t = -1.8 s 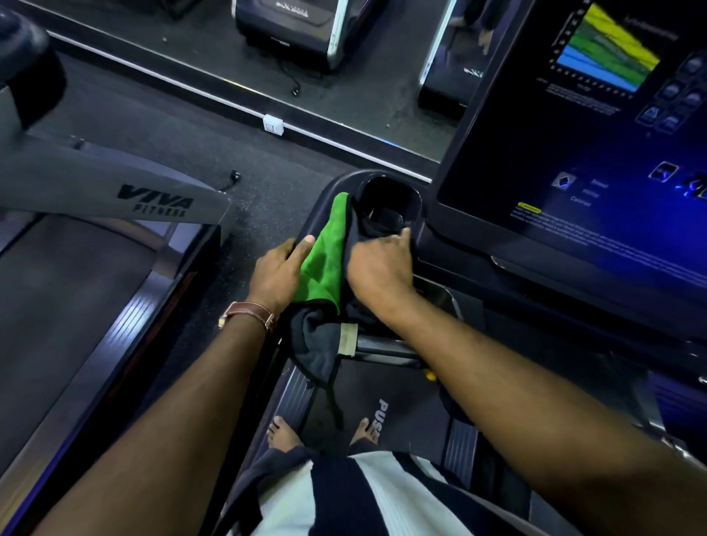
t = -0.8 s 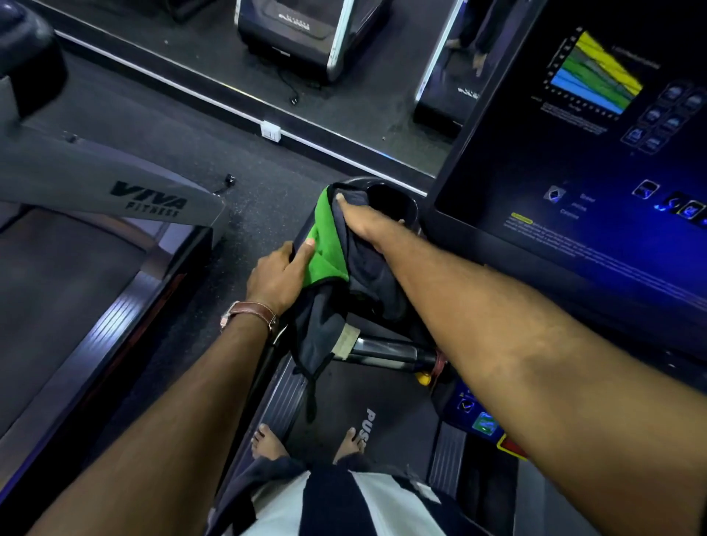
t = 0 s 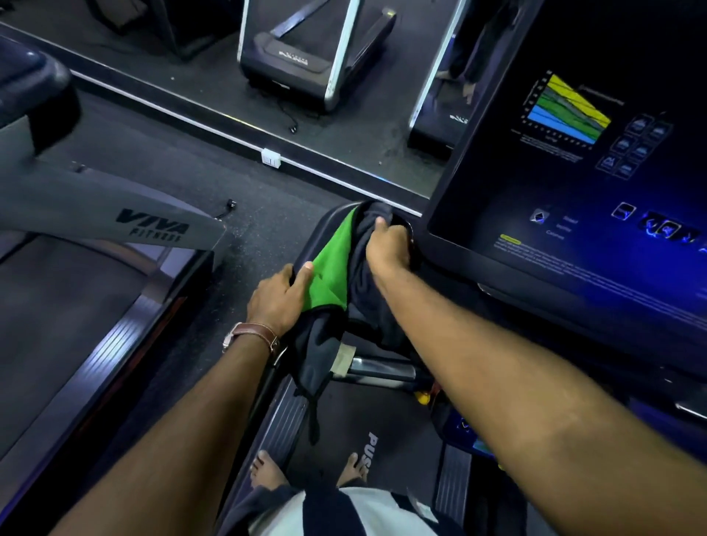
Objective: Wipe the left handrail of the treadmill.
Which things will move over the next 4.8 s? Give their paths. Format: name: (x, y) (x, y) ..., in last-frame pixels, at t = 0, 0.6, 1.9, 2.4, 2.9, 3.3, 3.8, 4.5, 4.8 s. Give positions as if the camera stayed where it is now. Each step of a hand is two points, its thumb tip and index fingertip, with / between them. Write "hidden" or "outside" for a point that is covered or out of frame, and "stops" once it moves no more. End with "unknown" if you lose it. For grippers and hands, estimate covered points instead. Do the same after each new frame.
grey and green cleaning cloth: (348, 282) (352, 264) (342, 260) (333, 270) (325, 246) (325, 246) (326, 249) (288, 283) (253, 335)
left hand: (309, 264)/(301, 281) (304, 259)/(300, 272) (303, 261)/(304, 271) (305, 265)/(299, 280) (298, 264)/(295, 284) (298, 263)/(291, 284) (306, 277)/(290, 294) (281, 334)/(274, 335) (256, 381)/(245, 387)
right hand: (383, 219)/(384, 237) (393, 240)/(405, 220) (361, 241)/(388, 222) (332, 257)/(336, 220) (328, 238)/(369, 238) (338, 238)/(367, 242) (344, 230)/(370, 212) (284, 279)/(286, 260) (245, 324)/(256, 312)

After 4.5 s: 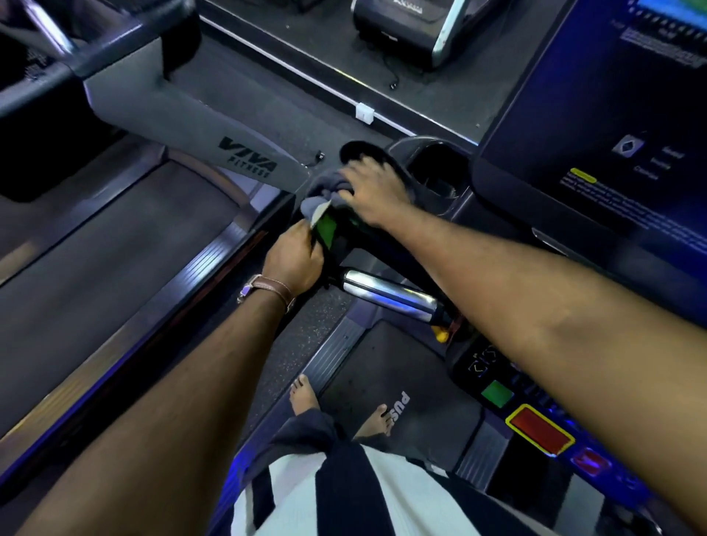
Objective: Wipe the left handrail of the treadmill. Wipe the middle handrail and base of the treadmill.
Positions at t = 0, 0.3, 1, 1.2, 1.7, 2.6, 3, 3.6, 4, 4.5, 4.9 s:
grey and green cleaning cloth: (335, 199) (294, 237) (148, 395) outside outside outside outside outside outside outside outside
left hand: (317, 239)/(313, 242) (286, 272)/(279, 279) (111, 450)/(117, 456) outside outside outside outside outside outside outside outside
right hand: (332, 197)/(340, 181) (290, 227)/(303, 221) (119, 372)/(156, 374) outside outside outside outside outside outside outside outside

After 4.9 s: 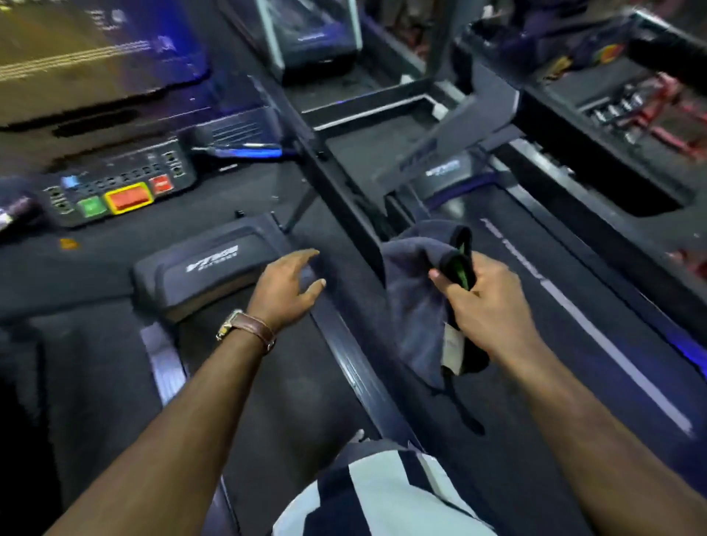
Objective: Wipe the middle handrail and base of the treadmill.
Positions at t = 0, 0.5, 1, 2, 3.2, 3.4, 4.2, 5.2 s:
grey and green cleaning cloth: (425, 293) (448, 249) (426, 284) (457, 323) (431, 286) (452, 300) (449, 292) (419, 305)
left hand: (321, 282)/(313, 255) (387, 249)/(400, 229) (389, 256)/(407, 249) (396, 260)/(414, 255) (395, 261)/(412, 255) (395, 261)/(412, 257) (396, 264)/(410, 258) (400, 252)/(410, 250)
right hand: (433, 272)/(441, 273) (454, 286)/(458, 250) (366, 283)/(410, 276) (471, 314)/(450, 302) (434, 271)/(431, 285) (442, 280)/(421, 292) (434, 273)/(424, 278) (391, 276)/(429, 321)

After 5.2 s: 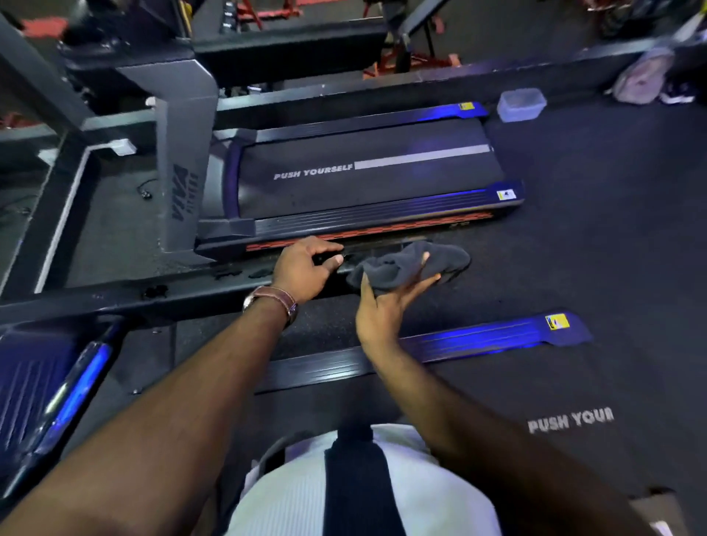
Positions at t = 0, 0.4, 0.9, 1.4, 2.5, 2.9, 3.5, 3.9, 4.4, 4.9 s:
grey and green cleaning cloth: (404, 266) (403, 271) (370, 252) (359, 241) (341, 241) (339, 253) (358, 252) (347, 263) (329, 274) (328, 295)
left hand: (341, 257)/(341, 247) (338, 258)/(341, 246) (316, 268)/(332, 258) (319, 267)/(316, 251) (319, 265)/(294, 249) (314, 269)/(288, 245) (287, 267)/(282, 259) (279, 269)/(285, 251) stops
right hand: (361, 278)/(423, 264) (377, 244)/(393, 276) (341, 270)/(372, 245) (360, 250)/(371, 240) (332, 245)/(350, 265) (349, 263)/(334, 245) (354, 294)/(319, 254) (342, 298)/(310, 256) (305, 288)/(361, 274) (331, 284)/(318, 273)

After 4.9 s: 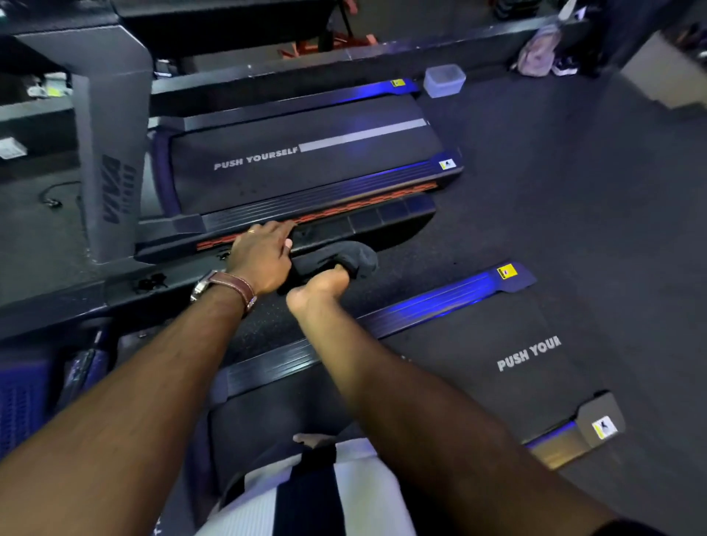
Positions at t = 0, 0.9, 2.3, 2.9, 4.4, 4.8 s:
grey and green cleaning cloth: (337, 260) (343, 270) (314, 236) (287, 224) (228, 237) (204, 249)
left hand: (287, 240)/(291, 219) (282, 239)/(279, 225) (225, 239)/(223, 256) (205, 235)/(201, 255) (156, 275)/(110, 277) (134, 303)/(92, 290)
right hand: (341, 248)/(322, 240) (351, 283)/(348, 271) (291, 230)/(293, 216) (275, 225)/(288, 228) (246, 277)/(203, 255) (227, 273)/(183, 274)

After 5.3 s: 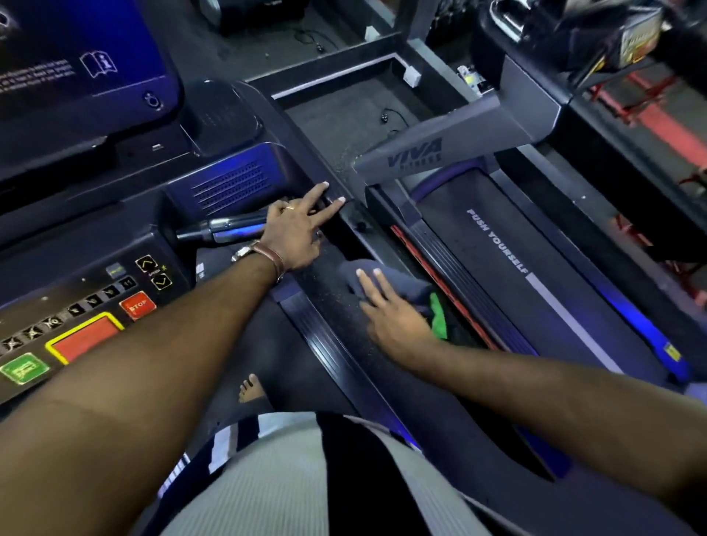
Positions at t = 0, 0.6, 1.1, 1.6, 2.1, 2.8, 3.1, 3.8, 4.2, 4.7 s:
grey and green cleaning cloth: (400, 288) (391, 251) (390, 233) (370, 228) (370, 250) (386, 229) (376, 211) (340, 202) (375, 214) (362, 208)
left hand: (316, 242)/(340, 200) (302, 222)/(306, 196) (305, 221)/(307, 192) (306, 224)/(306, 202) (293, 227)/(309, 197) (292, 227)/(311, 200) (294, 228)/(311, 199) (300, 216)/(301, 201) stops
right hand: (373, 328)/(366, 312) (366, 227)/(369, 234) (376, 220)/(370, 231) (337, 269)/(328, 239) (358, 286)/(346, 271) (358, 201)/(349, 231) (352, 242)/(343, 209) (341, 235)/(338, 180) (356, 190)/(346, 209) (338, 248)/(340, 217)

